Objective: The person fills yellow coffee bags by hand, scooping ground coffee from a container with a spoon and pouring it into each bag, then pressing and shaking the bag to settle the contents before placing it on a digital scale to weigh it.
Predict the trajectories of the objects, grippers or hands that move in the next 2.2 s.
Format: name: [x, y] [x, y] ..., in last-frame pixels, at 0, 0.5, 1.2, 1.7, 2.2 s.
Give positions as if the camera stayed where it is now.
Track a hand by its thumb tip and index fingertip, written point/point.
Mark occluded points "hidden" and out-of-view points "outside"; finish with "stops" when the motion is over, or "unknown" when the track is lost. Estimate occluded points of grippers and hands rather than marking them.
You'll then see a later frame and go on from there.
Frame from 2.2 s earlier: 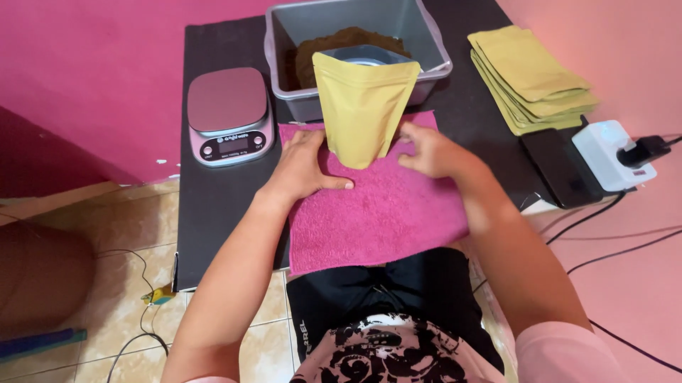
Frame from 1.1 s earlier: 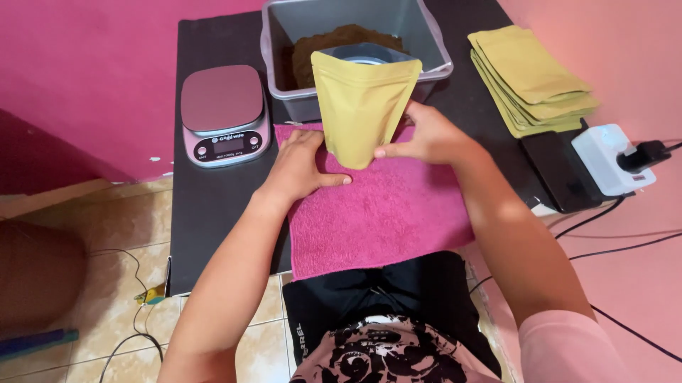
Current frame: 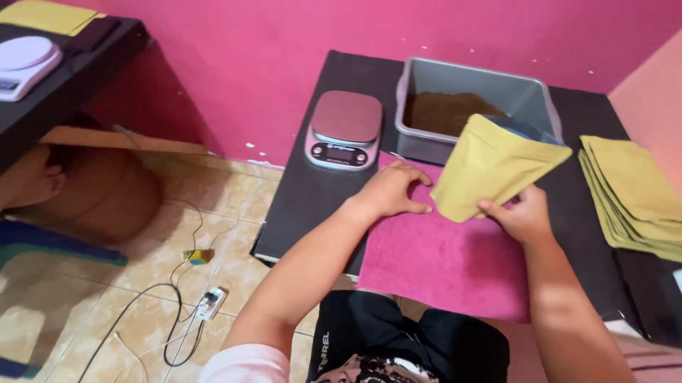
left hand: [427, 211]/[427, 184] [423, 197]/[422, 192] stops
right hand: [475, 210]/[494, 193] [548, 181]/[512, 181] [587, 163]/[535, 174] [529, 184]/[486, 192] [478, 209]/[479, 201]

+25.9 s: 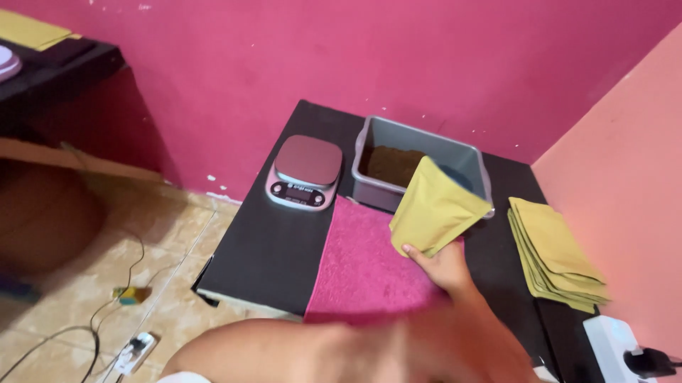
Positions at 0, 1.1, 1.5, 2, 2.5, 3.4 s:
right hand: [409, 249]/[423, 225] [413, 249]/[427, 226] [412, 247]/[423, 227] [413, 247]/[429, 229] [421, 255]/[424, 232] [468, 211]/[473, 200]

